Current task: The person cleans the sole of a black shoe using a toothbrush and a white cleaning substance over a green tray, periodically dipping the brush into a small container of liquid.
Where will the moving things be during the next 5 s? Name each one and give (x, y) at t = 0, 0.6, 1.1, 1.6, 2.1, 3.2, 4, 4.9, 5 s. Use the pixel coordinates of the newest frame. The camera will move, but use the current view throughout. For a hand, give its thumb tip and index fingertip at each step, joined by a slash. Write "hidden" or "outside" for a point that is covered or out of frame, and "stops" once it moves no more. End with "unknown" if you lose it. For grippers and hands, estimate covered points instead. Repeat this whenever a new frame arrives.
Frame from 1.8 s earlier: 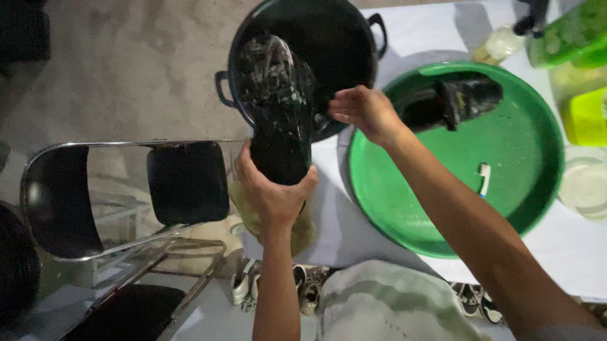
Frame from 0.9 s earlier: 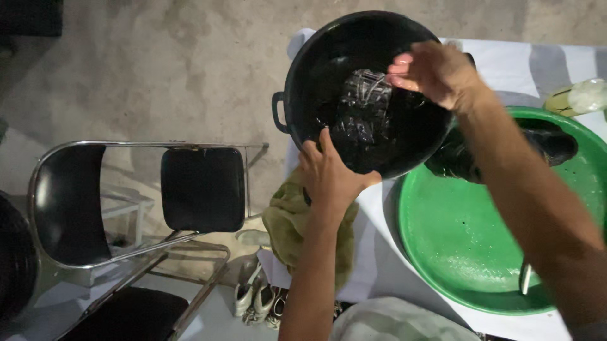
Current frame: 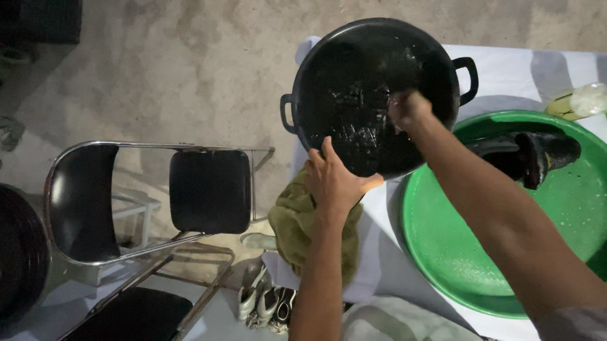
black shoe: (360, 133) (367, 131) (368, 130) (380, 130) (472, 240) (479, 235) (474, 234) (460, 234) (459, 233)
white and blue toothbrush: (541, 256) (541, 256) (541, 256) (541, 256) (481, 250) outside outside (553, 291) (541, 287)
left hand: (378, 177)/(326, 136) (383, 186)/(333, 136) (379, 187)/(332, 124) (380, 186)/(330, 116) (450, 300)/(429, 226) (451, 281)/(445, 223) (447, 277)/(442, 221) (429, 273)/(433, 224) (427, 272)/(431, 222)
right hand: (408, 86)/(402, 87) (393, 73)/(387, 62) (401, 62)/(408, 43) (486, 95)/(505, 107) (457, 255)/(469, 250) outside outside (533, 281)/(537, 288) (519, 277)/(527, 282)

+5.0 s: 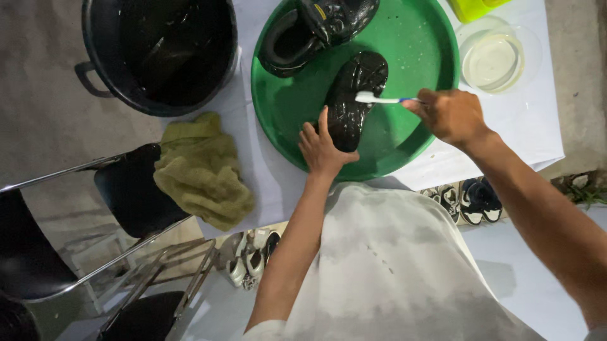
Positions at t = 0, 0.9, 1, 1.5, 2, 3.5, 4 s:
white and blue toothbrush: (402, 100) (397, 76) (393, 81) (387, 96) (383, 69) (398, 135) (403, 107)
left hand: (353, 153)/(324, 107) (356, 155)/(325, 106) (357, 154)/(325, 106) (358, 155)/(327, 109) (357, 154)/(326, 107) (349, 151)/(307, 115) (349, 156)/(303, 117)
right hand: (408, 106)/(424, 108) (409, 77)/(436, 69) (402, 82)/(428, 77) (393, 94)/(416, 89) (396, 69)/(415, 57) (399, 135)/(410, 153) (404, 108)/(416, 121)

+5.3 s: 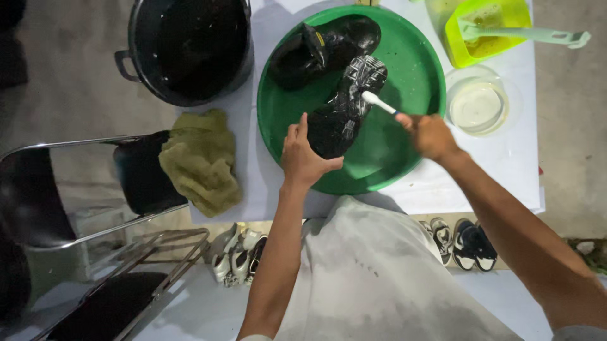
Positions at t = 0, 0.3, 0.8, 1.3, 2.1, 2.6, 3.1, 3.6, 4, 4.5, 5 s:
black shoe: (346, 106) (348, 107) (348, 110) (331, 97) (338, 108) (337, 108) (338, 109) (336, 108) (338, 108) stops
white and blue toothbrush: (395, 113) (400, 110) (401, 105) (383, 124) (379, 127) (383, 131) (385, 131) (388, 122) (385, 133) (384, 122) (372, 129)
left hand: (340, 159)/(302, 113) (336, 159)/(307, 109) (331, 156)/(313, 100) (313, 141)/(285, 106) (288, 123)/(288, 116) (287, 122)/(289, 115) (287, 122)/(288, 115) (287, 122)/(286, 117) (290, 123)/(290, 116) (293, 127)/(290, 121) (294, 131)/(291, 122)
right hand: (401, 117)/(410, 128) (405, 121)/(425, 121) (393, 118)/(406, 118) (384, 132)/(393, 143) (381, 129)/(394, 147) (383, 134)/(399, 152) (385, 131)/(407, 156) (387, 124)/(402, 142) (384, 133)/(408, 157) (383, 124)/(401, 148) (371, 130)/(393, 149)

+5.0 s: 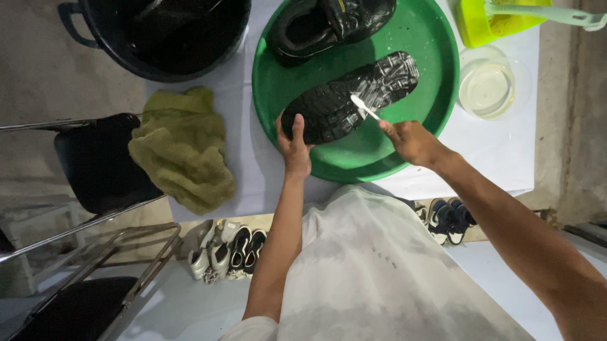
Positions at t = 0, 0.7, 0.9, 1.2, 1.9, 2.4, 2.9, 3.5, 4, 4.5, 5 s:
white and blue toothbrush: (380, 120) (381, 113) (388, 103) (397, 98) (387, 107) (396, 105) (389, 125) (409, 117) (394, 129) (392, 128) (406, 114)
right hand: (380, 122)/(400, 143) (383, 115)/(404, 139) (388, 104)/(409, 134) (400, 100)/(417, 129) (388, 110)/(403, 136) (401, 108)/(417, 135) (389, 127)/(411, 151) (410, 118)/(422, 147) (396, 131)/(412, 157) (394, 132)/(407, 160) (409, 119)/(417, 147)

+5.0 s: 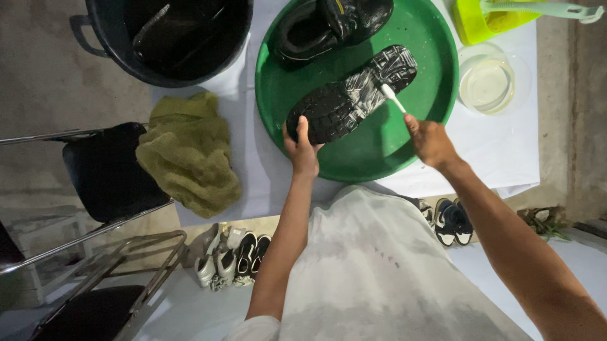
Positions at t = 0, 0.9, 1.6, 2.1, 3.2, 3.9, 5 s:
black shoe: (352, 96) (351, 90) (355, 95) (353, 98) (368, 113) (367, 116) (372, 107)
white and blue toothbrush: (405, 113) (405, 108) (390, 114) (390, 141) (397, 153) (409, 133) (436, 120)
left hand: (301, 119)/(296, 112) (298, 114)/(291, 110) (303, 117)/(297, 109) (300, 118)/(296, 111) (332, 142)/(347, 143) (365, 159)/(359, 153) (373, 148)/(368, 146)
right hand: (409, 117)/(417, 145) (407, 113)/(417, 133) (391, 117)/(409, 144) (391, 144)/(404, 163) (401, 159)/(395, 190) (408, 136)/(427, 152) (435, 124)/(460, 132)

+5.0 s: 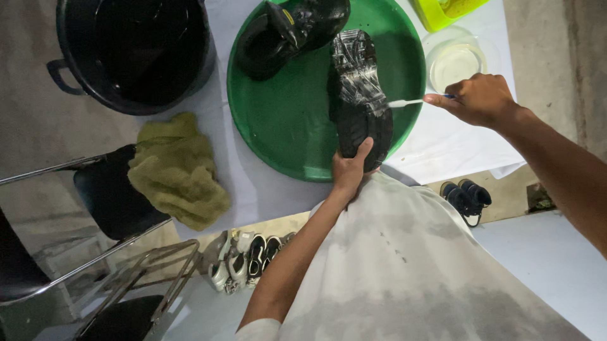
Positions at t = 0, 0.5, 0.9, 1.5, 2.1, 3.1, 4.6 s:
black shoe: (361, 99) (359, 99) (365, 97) (361, 95) (354, 93) (351, 88) (346, 93)
white and blue toothbrush: (429, 99) (431, 92) (430, 91) (430, 101) (407, 100) (402, 102) (481, 7)
left hand: (369, 140)/(365, 139) (369, 138)/(366, 137) (371, 141)/(366, 138) (369, 134)/(365, 132) (366, 130)/(362, 127) (363, 126)/(362, 125) (358, 141)/(344, 132)
right hand: (427, 105)/(456, 107) (430, 93)/(453, 105) (427, 93)/(453, 105) (429, 100)/(452, 116) (406, 103)/(434, 116) (404, 103)/(431, 115) (496, 13)/(493, 26)

